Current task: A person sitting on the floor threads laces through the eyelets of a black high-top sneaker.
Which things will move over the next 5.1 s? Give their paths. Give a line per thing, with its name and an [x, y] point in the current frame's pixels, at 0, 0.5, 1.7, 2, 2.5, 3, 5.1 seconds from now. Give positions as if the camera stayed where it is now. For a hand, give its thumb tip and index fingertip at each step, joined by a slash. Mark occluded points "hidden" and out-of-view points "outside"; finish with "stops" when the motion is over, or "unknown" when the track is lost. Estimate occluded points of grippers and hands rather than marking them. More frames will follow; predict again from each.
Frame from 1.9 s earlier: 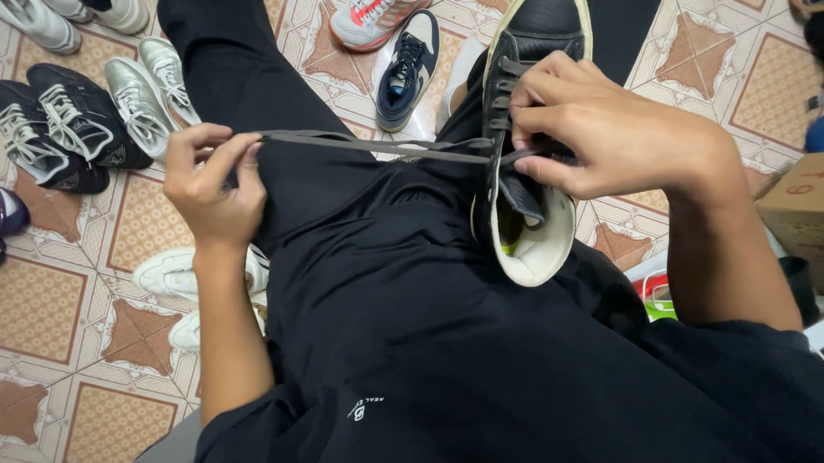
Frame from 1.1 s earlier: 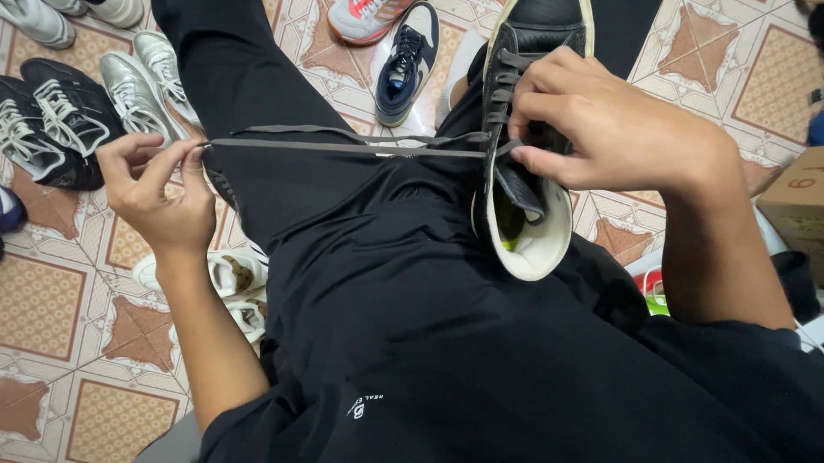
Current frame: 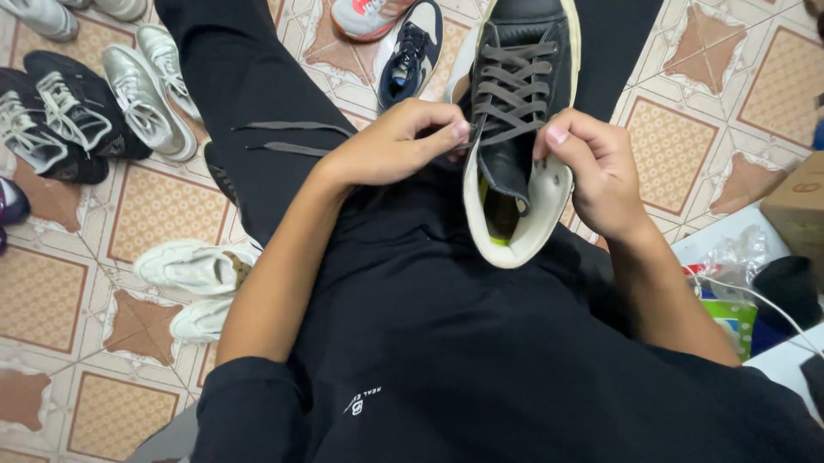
dark grey shoelace: [482, 122] [478, 122] [477, 138] [544, 95] [529, 109] [525, 95] hidden
left hand: [465, 130]/[459, 156] [341, 141]/[334, 187] [17, 95]/outside [545, 155]/[550, 146] [520, 161]/[507, 165] [529, 153]/[517, 163] [498, 157]/[468, 141]
right hand: [550, 131]/[531, 159] [557, 141]/[542, 167] [561, 183]/[545, 142] [565, 184]/[542, 163] [576, 184]/[548, 160] [590, 176]/[541, 145] unknown

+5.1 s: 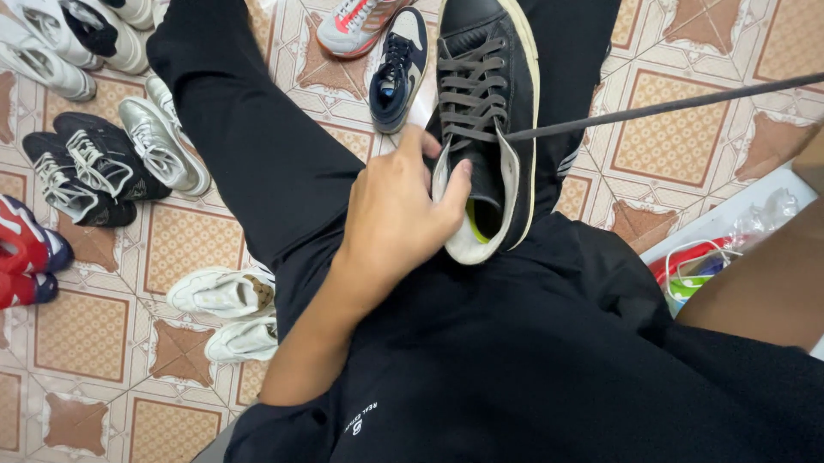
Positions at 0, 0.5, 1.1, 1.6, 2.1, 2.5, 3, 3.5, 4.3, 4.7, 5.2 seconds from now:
black high-top sneaker: [487, 122] [496, 121] [530, 126] [530, 121] [523, 124] [525, 125] [533, 128] stops
dark grey shoelace: hidden hidden [541, 162] [514, 106] [506, 113] [505, 114] [491, 139] [484, 150] [481, 150] [474, 149] [465, 149]
left hand: [461, 169]/[432, 156] [465, 156]/[463, 161] [467, 175]/[470, 166] [460, 176]/[465, 169] [458, 172]/[461, 165] [460, 172]/[463, 151] [449, 168]/[472, 152] [430, 146]/[443, 135] [358, 135]/[369, 123] [290, 113]/[305, 92] [250, 123]/[256, 110]

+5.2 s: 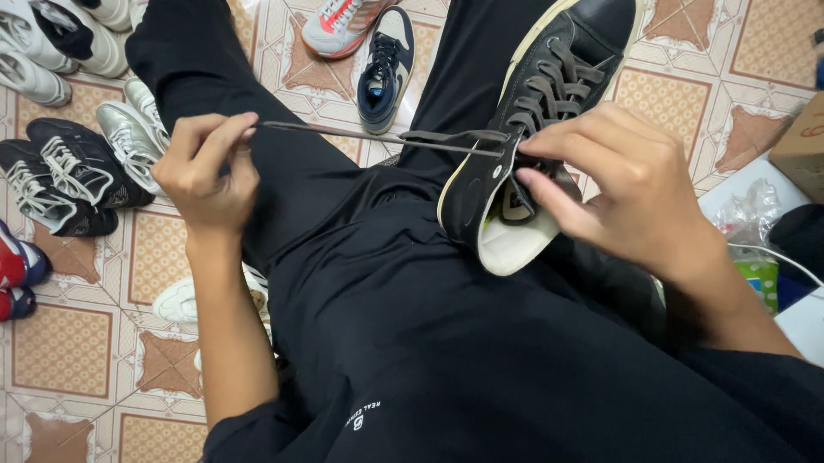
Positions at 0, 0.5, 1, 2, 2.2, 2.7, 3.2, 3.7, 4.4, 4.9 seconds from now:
black high-top sneaker: [536, 131] [526, 133] [488, 135] [476, 136] [470, 137] [473, 135] [476, 133] [475, 134] [479, 136] [487, 165]
dark grey shoelace: [463, 149] [508, 146] [461, 137] [443, 166] [446, 173] [467, 150] [472, 131] [471, 130] [477, 130] [471, 153]
left hand: [243, 126]/[250, 114] [409, 115]/[424, 114] [437, 145]/[427, 171] [80, 443]/outside outside [355, 301]/[360, 224] [485, 194]/[479, 193] [482, 190]/[474, 188] [489, 185]/[469, 185] [433, 150]/[441, 164]
right hand: [532, 168]/[532, 147] [531, 212]/[547, 163] [494, 202]/[503, 200] [500, 207]/[504, 189] [499, 211]/[500, 190] [498, 210]/[500, 186] [503, 210]/[501, 182] [508, 210]/[505, 176] [520, 170]/[516, 167] [584, 132]/[591, 129]

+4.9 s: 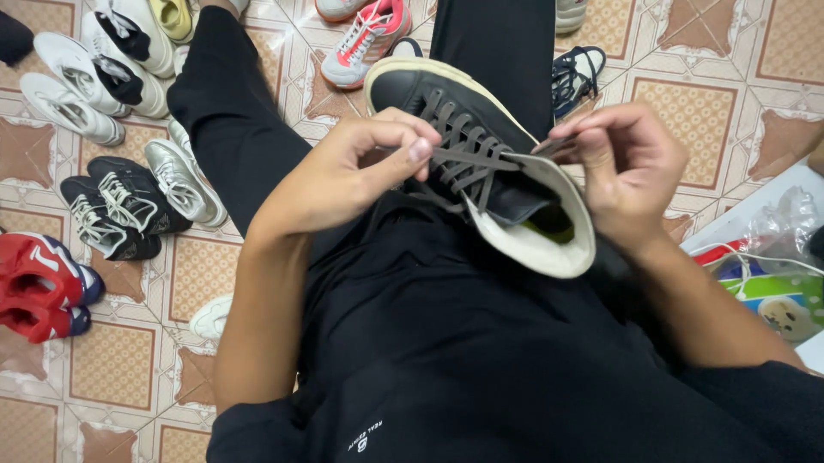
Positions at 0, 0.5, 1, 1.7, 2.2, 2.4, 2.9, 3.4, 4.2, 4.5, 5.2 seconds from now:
black high-top sneaker: [483, 167] [488, 166] [474, 166] [473, 165] [474, 170] [474, 172] [479, 169] [486, 161] [476, 155] [455, 158] [455, 145]
dark grey shoelace: [470, 157] [497, 166] [480, 153] [467, 159] [464, 158] [463, 158] [479, 157] [492, 165] [532, 156] [481, 163] [484, 163]
left hand: [423, 154]/[433, 166] [488, 202]/[485, 204] [497, 199]/[486, 211] [474, 208]/[475, 210] [484, 190]/[493, 191] [485, 187]/[494, 197] [493, 186]/[492, 194] [509, 213]/[470, 171] [510, 218]/[519, 171] [468, 222]/[460, 195] [436, 217]/[449, 193]
right hand: [577, 130]/[584, 127] [731, 35]/[736, 13] [544, 141]/[528, 116] [518, 148]/[521, 157] [504, 168]/[507, 176] [504, 163]/[510, 170] [526, 106]/[510, 135] [578, 58]/[574, 103] [687, 75]/[643, 112] [681, 93]/[627, 119] [661, 161]/[647, 193]

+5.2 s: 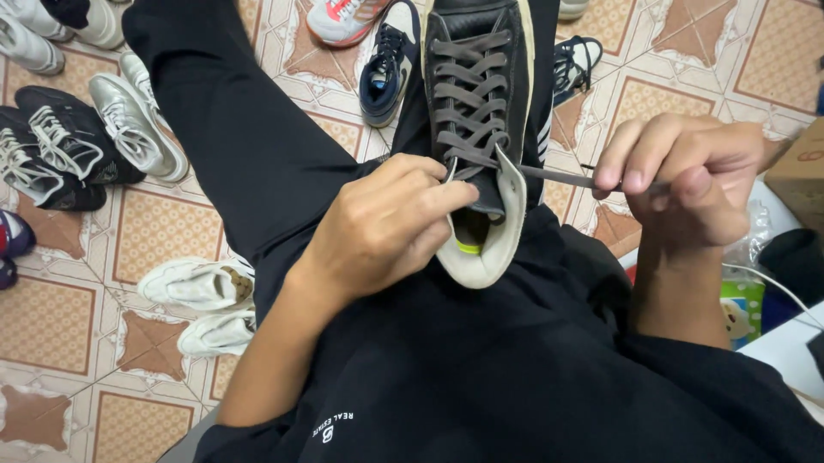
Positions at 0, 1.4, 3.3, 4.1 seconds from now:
dark grey shoelace: [496, 157] [490, 155] hidden [479, 149]
left hand: [446, 211]/[471, 187] [413, 194]/[411, 214] [450, 197]/[444, 137] [443, 196]/[442, 136]
right hand: [686, 174]/[661, 205] [698, 163]/[676, 194] unknown

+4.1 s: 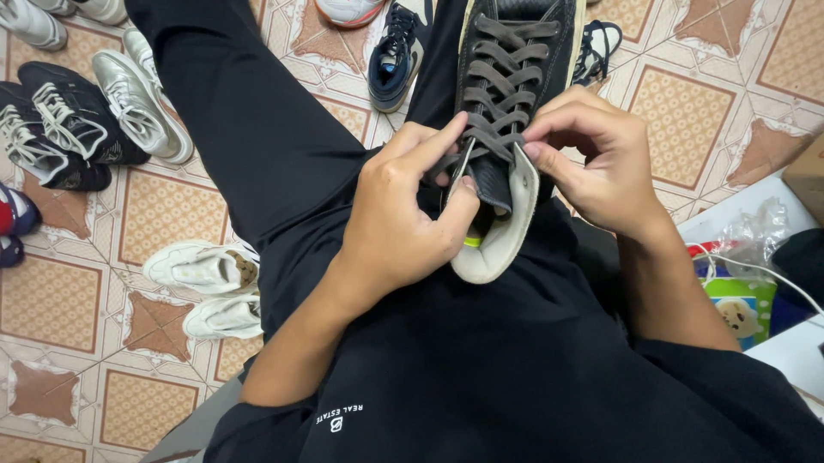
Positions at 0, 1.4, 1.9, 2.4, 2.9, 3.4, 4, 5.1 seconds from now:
black high-top sneaker: [510, 134] [517, 132] [520, 136] [526, 136] stops
dark grey shoelace: [500, 135] [504, 134] [515, 138] [526, 144] [516, 144] [526, 145] [504, 120] [491, 144]
left hand: [464, 184]/[466, 120] [450, 167]/[448, 173] [436, 175]/[430, 170] [518, 203]/[493, 151] [477, 192]/[472, 167] [476, 192]/[470, 183] [462, 194]/[464, 188] [430, 172]/[445, 162]
right hand: [525, 149]/[528, 143] [544, 164]/[537, 174] [572, 173]/[568, 188] [695, 204]/[678, 228] [818, 96]/[797, 85] outside [509, 177]/[505, 166] [508, 185]/[496, 156]

